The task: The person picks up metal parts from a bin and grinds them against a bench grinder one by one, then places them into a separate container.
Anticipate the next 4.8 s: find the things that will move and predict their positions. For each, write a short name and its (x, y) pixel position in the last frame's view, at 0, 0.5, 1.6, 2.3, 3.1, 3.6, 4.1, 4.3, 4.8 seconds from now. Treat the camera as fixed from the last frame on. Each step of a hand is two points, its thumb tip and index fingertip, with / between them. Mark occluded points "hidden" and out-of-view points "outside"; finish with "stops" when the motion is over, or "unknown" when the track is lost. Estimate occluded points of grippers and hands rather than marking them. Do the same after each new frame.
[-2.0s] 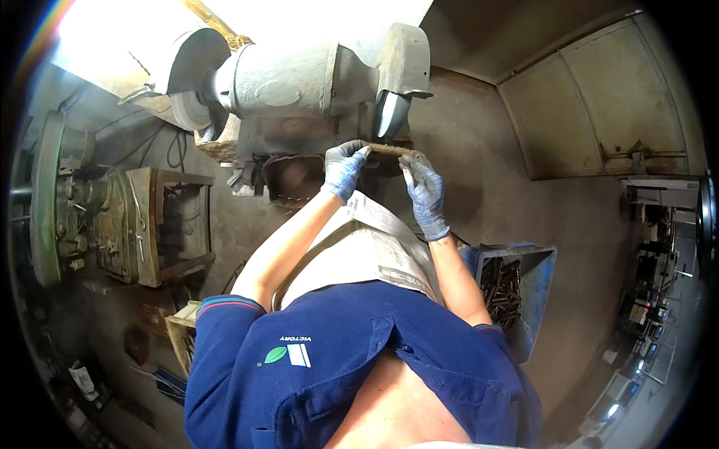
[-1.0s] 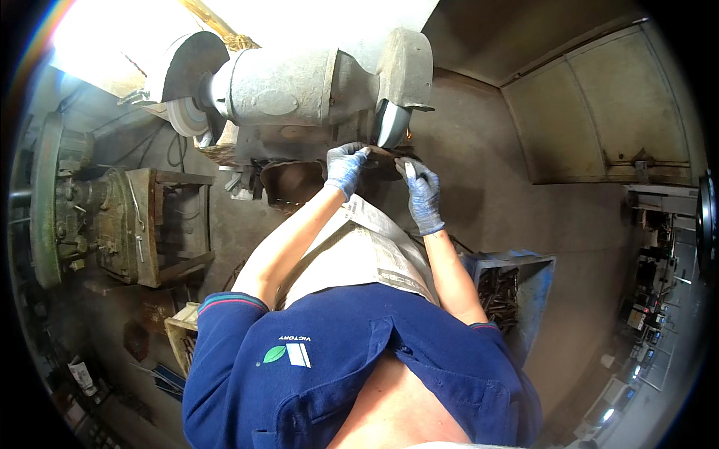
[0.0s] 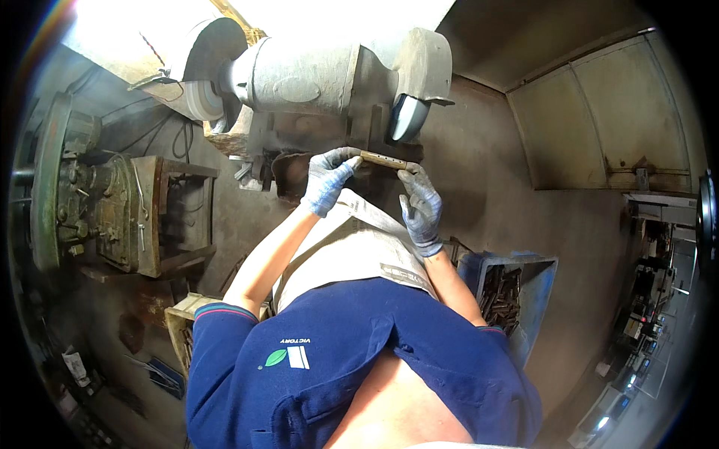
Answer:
rusty metal tube with holes: (384, 161) (384, 172) (402, 152) (391, 146) (384, 149) (405, 195) (498, 277) hidden hidden
left hand: (356, 160)/(359, 155) (353, 172)/(360, 164) (383, 149)/(385, 150) (377, 139)/(379, 140) (363, 145)/(366, 145) (382, 187)/(389, 180) (350, 191)/(352, 188) (313, 193)/(314, 191) (259, 220)/(261, 218)
right hand: (399, 192)/(400, 173) (395, 218)/(403, 188) (418, 172)/(418, 163) (407, 161)/(406, 155) (398, 171)/(400, 157) (394, 242)/(414, 215) (481, 293)/(495, 288) (494, 315)/(505, 320) (401, 241)/(404, 231)

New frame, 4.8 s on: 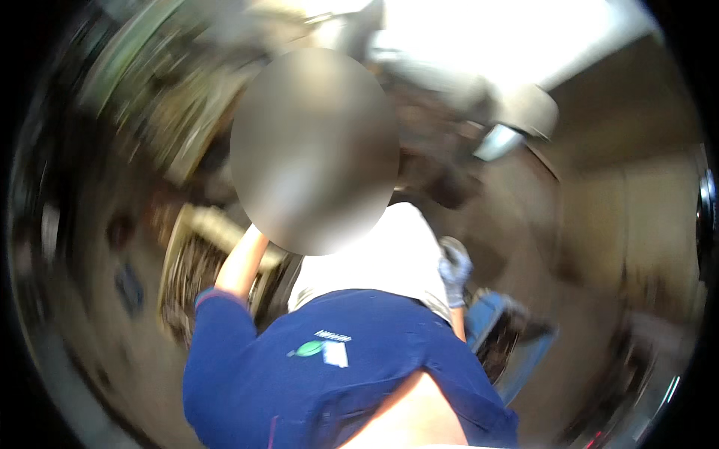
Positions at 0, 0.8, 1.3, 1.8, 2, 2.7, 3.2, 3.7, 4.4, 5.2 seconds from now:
rusty metal tube with holes: hidden hidden (176, 267) (384, 192) (414, 200) (451, 197) (466, 179) (471, 174) (468, 173) (451, 163)
left hand: (319, 179)/(319, 179) (189, 278)/(183, 276) (183, 269)/(179, 269) (364, 198)/(369, 181) (393, 199)/(400, 187) (430, 188)/(433, 187) (450, 171)/(452, 171) (461, 166)/(464, 168) (457, 165)/(458, 167) (435, 155)/(437, 155)
right hand: (439, 251)/(444, 243) (410, 222)/(409, 221) (422, 233)/(420, 231) (392, 225)/(400, 196) (414, 229)/(428, 211) (452, 224)/(459, 213) (469, 204)/(474, 193) (480, 194)/(482, 186) (478, 191)/(475, 187) (460, 188)/(463, 176)

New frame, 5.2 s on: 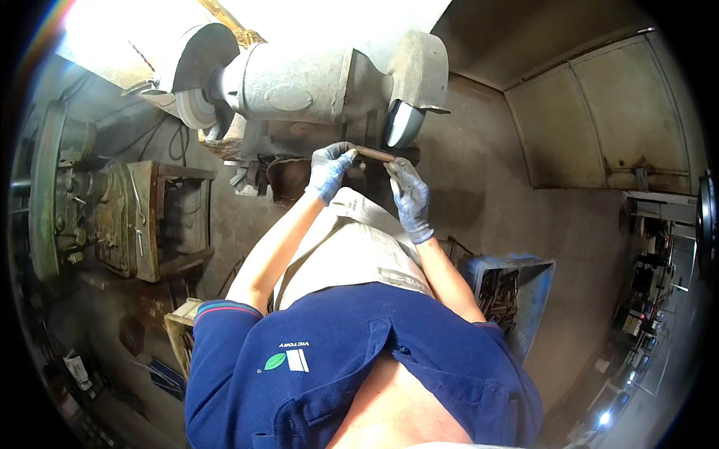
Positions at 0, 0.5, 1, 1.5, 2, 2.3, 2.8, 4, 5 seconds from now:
rusty metal tube with holes: (374, 154) (385, 179) (395, 160) (392, 152) (373, 145) (373, 166) (378, 186) (392, 184) (401, 155)
left hand: (355, 152)/(357, 150) (355, 179)/(359, 169) (378, 154)/(380, 154) (376, 146)/(380, 147) (356, 140)/(359, 140) (349, 165)/(353, 161) (345, 184)/(355, 179) (373, 165)/(374, 168) (384, 150)/(387, 150)
right hand: (393, 178)/(391, 164) (391, 228)/(405, 196) (416, 179)/(410, 171) (412, 167)/(407, 161) (393, 163)/(388, 155) (389, 198)/(391, 179) (388, 239)/(400, 202) (396, 232)/(407, 205) (419, 175)/(418, 166)

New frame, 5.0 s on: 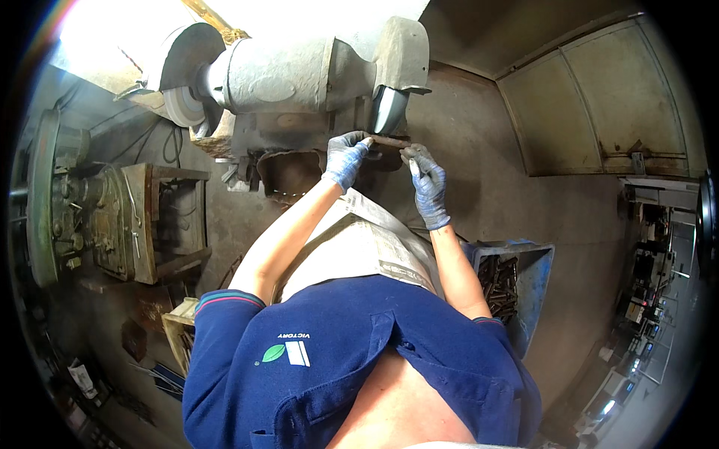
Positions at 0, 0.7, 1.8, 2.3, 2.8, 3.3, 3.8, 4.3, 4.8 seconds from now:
rusty metal tube with holes: (389, 141) (380, 140) (384, 170) (433, 221) (506, 287) hidden hidden hidden hidden
left hand: (372, 138)/(375, 138) (366, 135)/(368, 138) (356, 164)/(361, 158) (404, 209)/(412, 203) (290, 196)/(293, 191) (192, 277)/(192, 273) (207, 338)/(203, 336) (223, 343)/(223, 341) (220, 275)/(210, 259)
right hand: (408, 161)/(407, 151) (403, 154)/(398, 148) (382, 223)/(397, 191) (415, 269)/(444, 245) (496, 292)/(507, 288) (410, 221)/(405, 216) (370, 202)/(369, 197) (367, 205)/(366, 199) (305, 247)/(283, 228)

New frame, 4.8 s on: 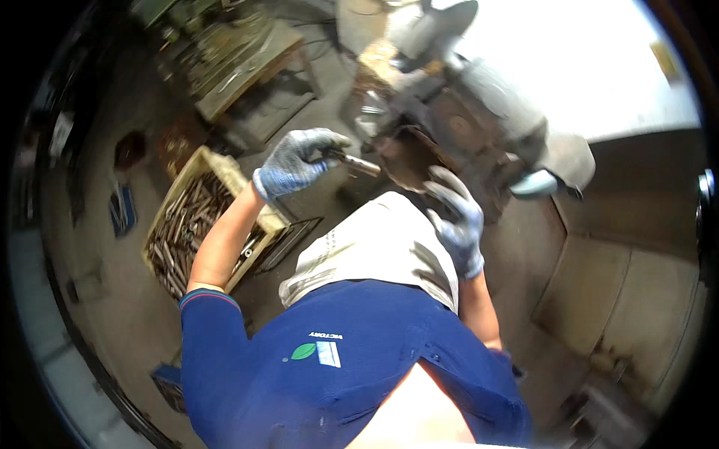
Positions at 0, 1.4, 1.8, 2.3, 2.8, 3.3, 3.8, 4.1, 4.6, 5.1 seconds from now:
rusty metal tube with holes: (356, 163) (460, 213) (480, 208) (495, 205) (508, 208) (499, 195) (503, 205) (499, 199) (493, 183) (503, 196)
left hand: (337, 163)/(346, 144) (467, 184)/(467, 190) (462, 195)/(466, 192) (481, 191)/(483, 190) (498, 194)/(499, 196) (490, 184)/(493, 184) (496, 192)/(498, 194) (493, 185)/(494, 187) (485, 169)/(486, 171) (487, 178)/(489, 179)
right hand: (432, 213)/(431, 186) (471, 235)/(469, 228) (494, 237)/(488, 224) (491, 229)/(498, 222) (506, 228)/(513, 222) (501, 216)/(501, 215) (509, 226)/(507, 220) (507, 220)/(504, 214) (503, 208)/(498, 199) (493, 228)/(509, 215)

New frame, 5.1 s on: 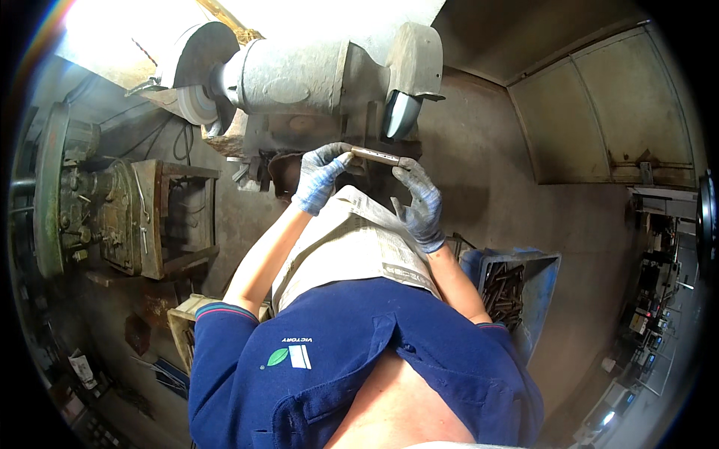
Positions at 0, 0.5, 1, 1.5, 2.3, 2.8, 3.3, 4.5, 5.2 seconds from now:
rusty metal tube with holes: (376, 156) (382, 167) (389, 154) (397, 146) (392, 145) (374, 139) (386, 172) hidden hidden
left hand: (349, 155)/(353, 151) (354, 150)/(354, 158) (366, 153)/(369, 150) (383, 142)/(386, 143) (379, 139)/(382, 141) (357, 136)/(360, 138) (357, 171)/(361, 162) (286, 215)/(288, 212) (216, 335)/(213, 334)
right hand: (390, 195)/(394, 170) (388, 209)/(394, 179) (406, 180)/(406, 167) (418, 163)/(417, 155) (416, 159)/(410, 154) (396, 155)/(391, 148) (386, 213)/(401, 186) (441, 247)/(441, 238) (382, 206)/(381, 198)

